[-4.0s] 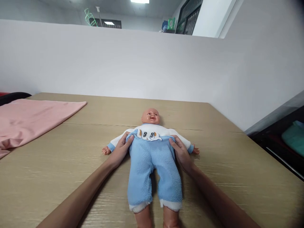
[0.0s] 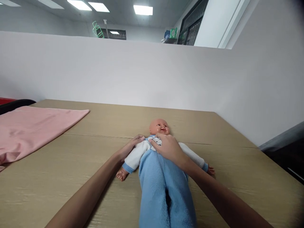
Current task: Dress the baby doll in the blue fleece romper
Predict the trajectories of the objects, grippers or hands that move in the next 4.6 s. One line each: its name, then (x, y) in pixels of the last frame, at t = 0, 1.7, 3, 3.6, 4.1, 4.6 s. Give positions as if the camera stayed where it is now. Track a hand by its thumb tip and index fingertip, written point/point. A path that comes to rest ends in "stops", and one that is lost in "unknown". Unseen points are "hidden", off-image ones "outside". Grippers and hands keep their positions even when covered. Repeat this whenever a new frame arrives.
left hand: (145, 137)/(146, 139) (185, 154)/(183, 150) (175, 140)/(174, 141) (173, 140)/(173, 138) (168, 141)/(171, 137) (173, 142)/(172, 139)
right hand: (151, 139)/(155, 142) (202, 166)/(201, 158) (183, 144)/(183, 148) unknown

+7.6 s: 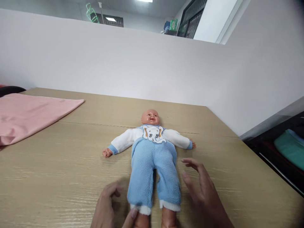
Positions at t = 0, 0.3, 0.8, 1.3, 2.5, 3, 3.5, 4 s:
baby doll in white shirt: (153, 144) (153, 144) (154, 143) (154, 144) (149, 133) (137, 130) (129, 130) (127, 128)
blue fleece romper: (154, 163) (154, 163) (155, 163) (155, 164) (148, 151) (132, 153) (122, 152) (120, 150)
right hand: (184, 172)/(184, 162) (172, 147)/(169, 148) (175, 141)/(171, 144) (175, 145)/(175, 147) (172, 151)/(166, 144) (144, 141)/(148, 133) (137, 133)/(140, 134) (140, 128)/(142, 130)

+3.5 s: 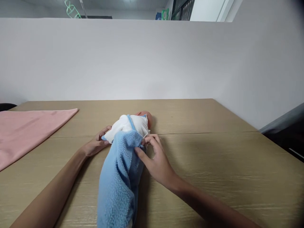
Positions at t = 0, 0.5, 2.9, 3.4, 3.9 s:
baby doll in white shirt: (128, 142) (126, 140) (125, 135) (127, 135) (129, 136)
blue fleece romper: (122, 172) (120, 169) (117, 159) (120, 162) (122, 165)
right hand: (137, 148)/(142, 147) (141, 140)/(144, 140) (138, 139)/(140, 145) (154, 138)/(154, 146) (147, 134)/(146, 128)

